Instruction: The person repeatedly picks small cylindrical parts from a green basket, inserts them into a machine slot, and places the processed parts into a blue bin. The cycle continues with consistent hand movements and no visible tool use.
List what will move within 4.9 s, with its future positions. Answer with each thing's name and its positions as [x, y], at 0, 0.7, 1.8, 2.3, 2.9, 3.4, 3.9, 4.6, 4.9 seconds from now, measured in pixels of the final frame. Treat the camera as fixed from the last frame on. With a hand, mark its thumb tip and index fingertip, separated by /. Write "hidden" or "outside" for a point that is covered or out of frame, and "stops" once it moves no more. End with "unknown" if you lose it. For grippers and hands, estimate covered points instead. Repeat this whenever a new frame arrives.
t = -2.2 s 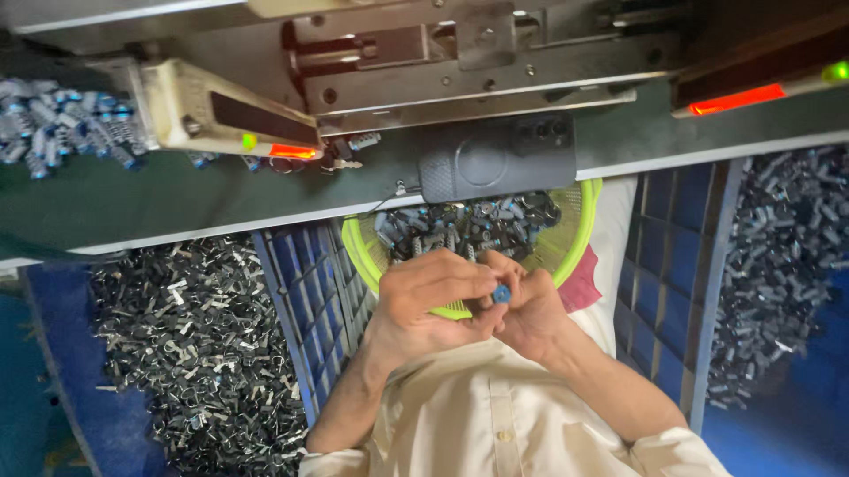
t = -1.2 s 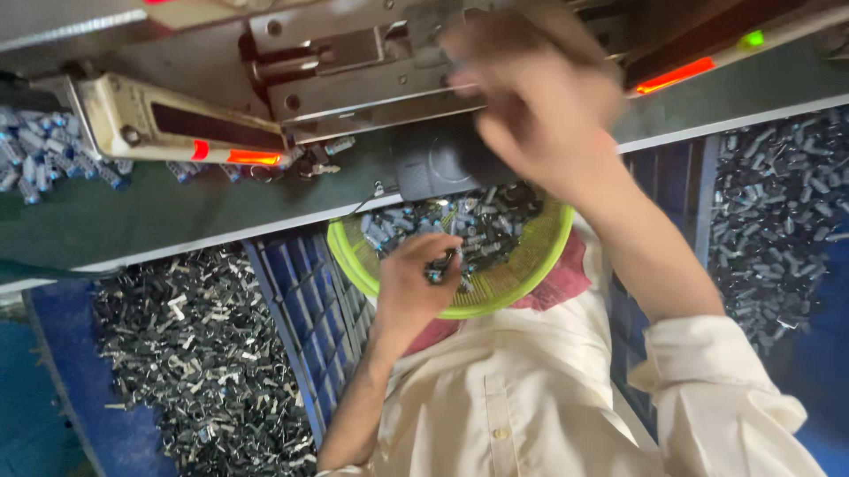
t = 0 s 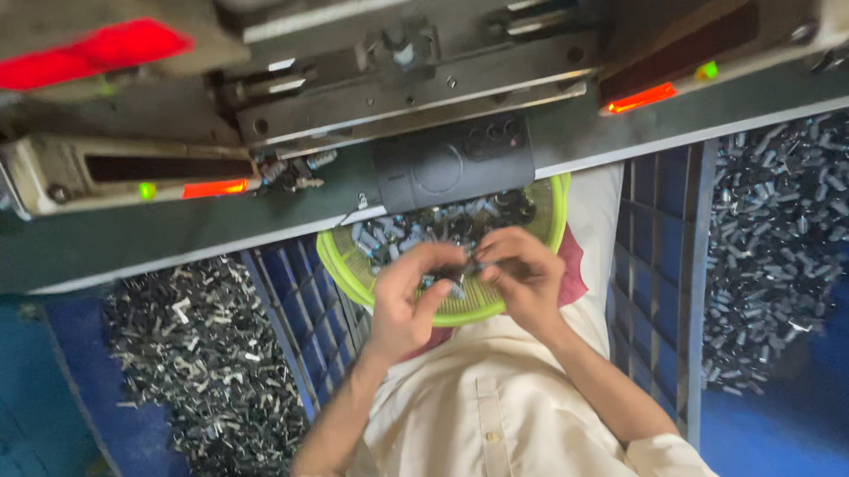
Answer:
grey lock cylinder with blue end: [474, 268] [512, 198] [424, 42] [424, 42] hidden hidden hidden hidden hidden
grey lock cylinder with blue end: hidden hidden [463, 266] [497, 243] [511, 104] [411, 10] [410, 51] hidden hidden
black-headed keys on a ring: [448, 274] [416, 276] [421, 275] hidden hidden hidden hidden hidden hidden
left hand: [446, 281]/[454, 253] [428, 272]/[430, 263] [447, 276]/[435, 266] [354, 379]/[365, 362] [467, 257]/[450, 247] [469, 254]/[464, 239] [453, 270]/[460, 254] [457, 276]/[452, 263] [445, 275]/[436, 266]
right hand: [478, 273]/[483, 259] [517, 199]/[542, 179] [465, 277]/[470, 264] [487, 249]/[499, 235] [486, 118]/[530, 103] [445, 45]/[420, 34] [480, 276]/[475, 247] [472, 268]/[498, 248] [470, 257]/[488, 243]

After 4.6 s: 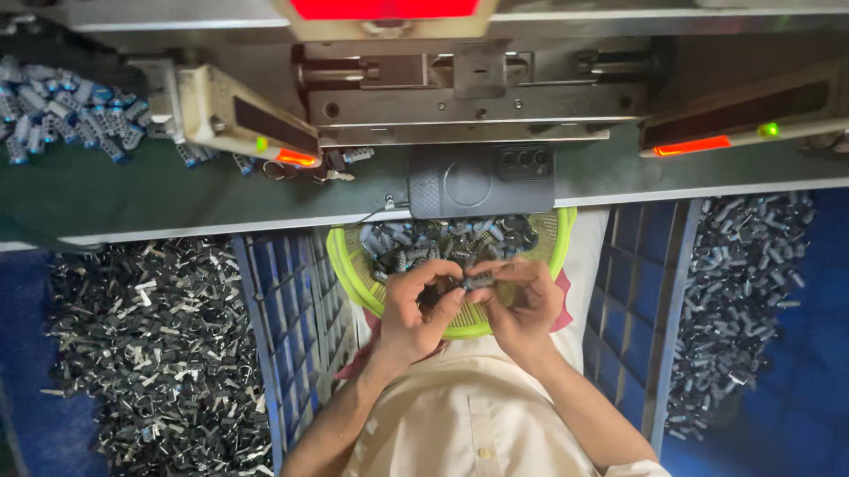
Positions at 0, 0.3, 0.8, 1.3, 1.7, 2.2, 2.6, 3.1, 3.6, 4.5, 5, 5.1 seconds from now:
grey lock cylinder with blue end: [479, 280] [466, 275] [490, 271] [523, 210] [497, 59] [488, 73] [488, 73] hidden hidden hidden hidden hidden
grey lock cylinder with blue end: hidden hidden hidden hidden hidden hidden [481, 270] [547, 177] [490, 67] [486, 72] hidden hidden
black-headed keys on a ring: [442, 286] [434, 293] [425, 343] [426, 294] [408, 305] [405, 286] [429, 296] hidden hidden hidden hidden hidden
black-headed keys on a ring: hidden hidden hidden hidden hidden hidden hidden hidden hidden hidden [452, 313] [441, 354]
left hand: [458, 293]/[454, 280] [450, 289]/[443, 279] [454, 338]/[446, 329] [445, 298]/[427, 285] [435, 299]/[417, 290] [428, 285]/[419, 270] [461, 287]/[451, 276] [200, 304]/[214, 282] [432, 279]/[426, 255] [454, 303]/[442, 270] [439, 308]/[455, 296] [444, 345]/[447, 329]
right hand: [472, 287]/[501, 271] [468, 277]/[488, 266] [481, 280]/[501, 261] [512, 216]/[551, 208] [505, 47]/[509, 48] [441, 297]/[453, 257] [472, 280]/[497, 263] [536, 169]/[583, 175] [534, 136]/[505, 111] [483, 300]/[476, 281] [475, 293]/[490, 279] [484, 272]/[490, 265]

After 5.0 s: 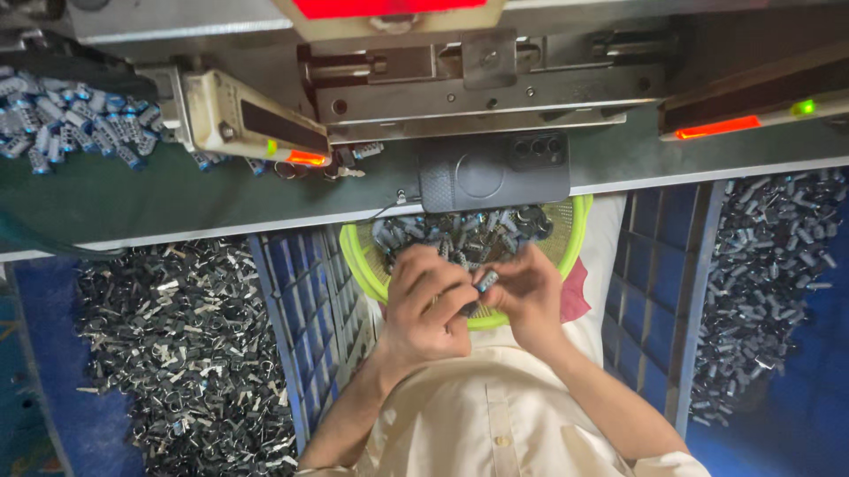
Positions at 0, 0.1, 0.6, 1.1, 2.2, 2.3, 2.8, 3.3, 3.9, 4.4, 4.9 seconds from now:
grey lock cylinder with blue end: [486, 281] [495, 268] [499, 42] [500, 53] [500, 53] hidden hidden hidden hidden hidden hidden
grey lock cylinder with blue end: hidden hidden hidden hidden [491, 245] [511, 228] [484, 51] [479, 62] [479, 62] hidden hidden
black-headed keys on a ring: [467, 306] [457, 348] hidden hidden hidden hidden hidden hidden hidden hidden hidden
left hand: [454, 302]/[469, 289] [460, 339]/[463, 323] [403, 306]/[429, 297] [416, 311]/[431, 306] [368, 316]/[381, 299] [421, 296]/[416, 286] [434, 240]/[429, 241] [439, 263]/[445, 249] [192, 328]/[209, 277] [439, 301]/[432, 283] [492, 284]/[485, 273]
right hand: [490, 285]/[505, 270] [499, 263]/[505, 256] [518, 22]/[525, 26] [483, 200]/[489, 185] [488, 251]/[507, 234] [502, 236]/[537, 215] [518, 54]/[497, 33] [510, 270]/[514, 261] [473, 224]/[450, 205] [505, 261]/[479, 244] [507, 279]/[518, 268]

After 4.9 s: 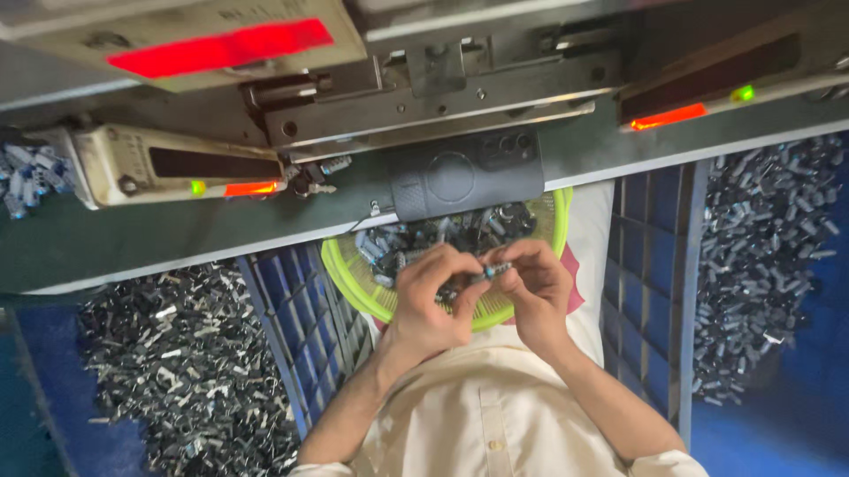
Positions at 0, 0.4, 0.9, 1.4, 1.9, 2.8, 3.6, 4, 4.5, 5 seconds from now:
grey lock cylinder with blue end: [496, 269] [493, 266] [474, 186] [446, 64] [446, 64] hidden hidden hidden hidden hidden
grey lock cylinder with blue end: hidden hidden hidden hidden [451, 278] [442, 49] [436, 66] [436, 66] hidden hidden
grey lock cylinder with blue end: hidden hidden hidden hidden hidden hidden hidden [467, 277] [495, 211] [454, 46]
black-headed keys on a ring: [454, 288] [455, 350] [416, 297] [398, 306] [430, 301] hidden hidden hidden hidden hidden
black-headed keys on a ring: hidden hidden hidden hidden hidden hidden [443, 298] [423, 295] [389, 295] [405, 281]
left hand: [480, 284]/[470, 274] [441, 331]/[452, 321] [425, 296]/[419, 286] [429, 305]/[423, 296] [425, 294]/[421, 289] [440, 274]/[431, 262] [448, 278]/[453, 263] [436, 289]/[447, 279] [398, 290]/[393, 280] [409, 285]/[407, 275]
right hand: [496, 277]/[506, 264] [498, 267]/[505, 254] [468, 49]/[468, 60] [444, 292]/[437, 257] [458, 289]/[463, 265] [472, 49]/[457, 41] [474, 278]/[466, 264] [474, 285]/[486, 269] [488, 220]/[517, 193] [480, 55]/[452, 44]

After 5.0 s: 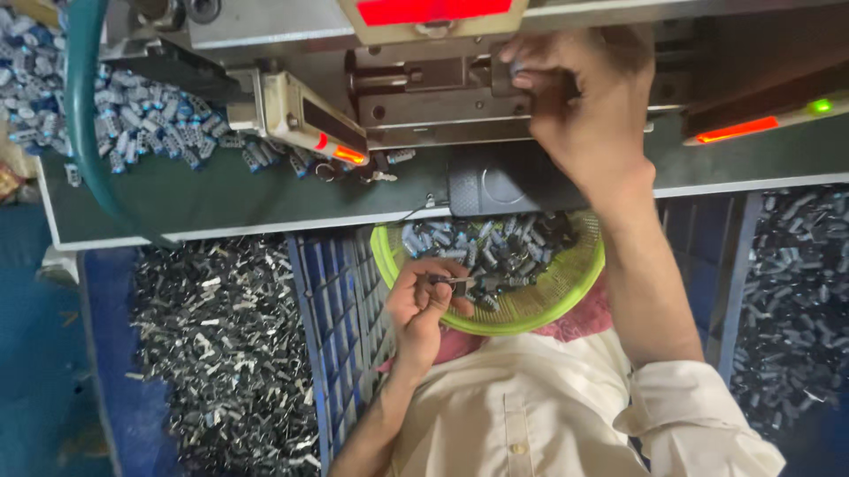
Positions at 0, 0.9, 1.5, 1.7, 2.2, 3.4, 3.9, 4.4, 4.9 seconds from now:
grey lock cylinder with blue end: [519, 66] [534, 74] hidden hidden hidden hidden hidden hidden hidden
grey lock cylinder with blue end: hidden [534, 251] [534, 61] [513, 68] [498, 76] hidden hidden hidden hidden
grey lock cylinder with blue end: hidden hidden hidden hidden hidden [499, 286] [536, 249] [530, 256] [493, 289]
black-headed keys on a ring: hidden hidden hidden hidden hidden [483, 299] [471, 289] [459, 280] [465, 289]
left hand: [445, 285]/[444, 276] [410, 337]/[419, 326] [482, 282]/[483, 263] [489, 286]/[501, 272] [456, 303]/[463, 288] [481, 294]/[482, 288] [474, 290]/[485, 279] [455, 280]/[456, 279] [484, 288]/[474, 280]
right hand: [552, 72]/[529, 60] [523, 253]/[538, 236] [536, 57]/[546, 55] [547, 68]/[539, 67] [514, 292]/[510, 272] [504, 291]/[523, 278] [533, 254]/[558, 248] [521, 265]/[545, 246] [495, 295]/[498, 282]

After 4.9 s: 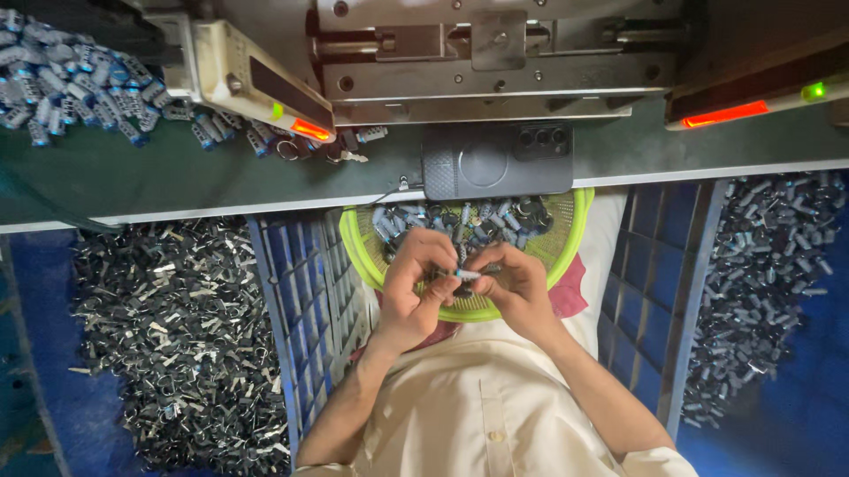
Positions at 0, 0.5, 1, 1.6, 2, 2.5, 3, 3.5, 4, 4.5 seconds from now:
grey lock cylinder with blue end: [467, 274] [476, 265] [514, 241] [504, 37] [503, 39] [503, 39] hidden hidden hidden hidden
grey lock cylinder with blue end: hidden hidden hidden hidden hidden [477, 258] [519, 31] [501, 37] stops
left hand: [458, 275]/[448, 266] [461, 274]/[454, 267] [431, 271]/[431, 262] [419, 280]/[423, 291] [418, 279]/[422, 288] [448, 282]/[459, 269] [460, 276]/[454, 255] [458, 248]/[463, 226] [492, 270]/[483, 245] [476, 273]/[475, 260]
right hand: [469, 280]/[472, 267] [480, 270]/[494, 255] [517, 238]/[529, 230] [517, 36]/[511, 27] [451, 265]/[445, 250] [476, 260]/[497, 242] [546, 53]/[539, 38] [534, 175]/[513, 163] [504, 271]/[497, 252] [492, 262]/[517, 251]

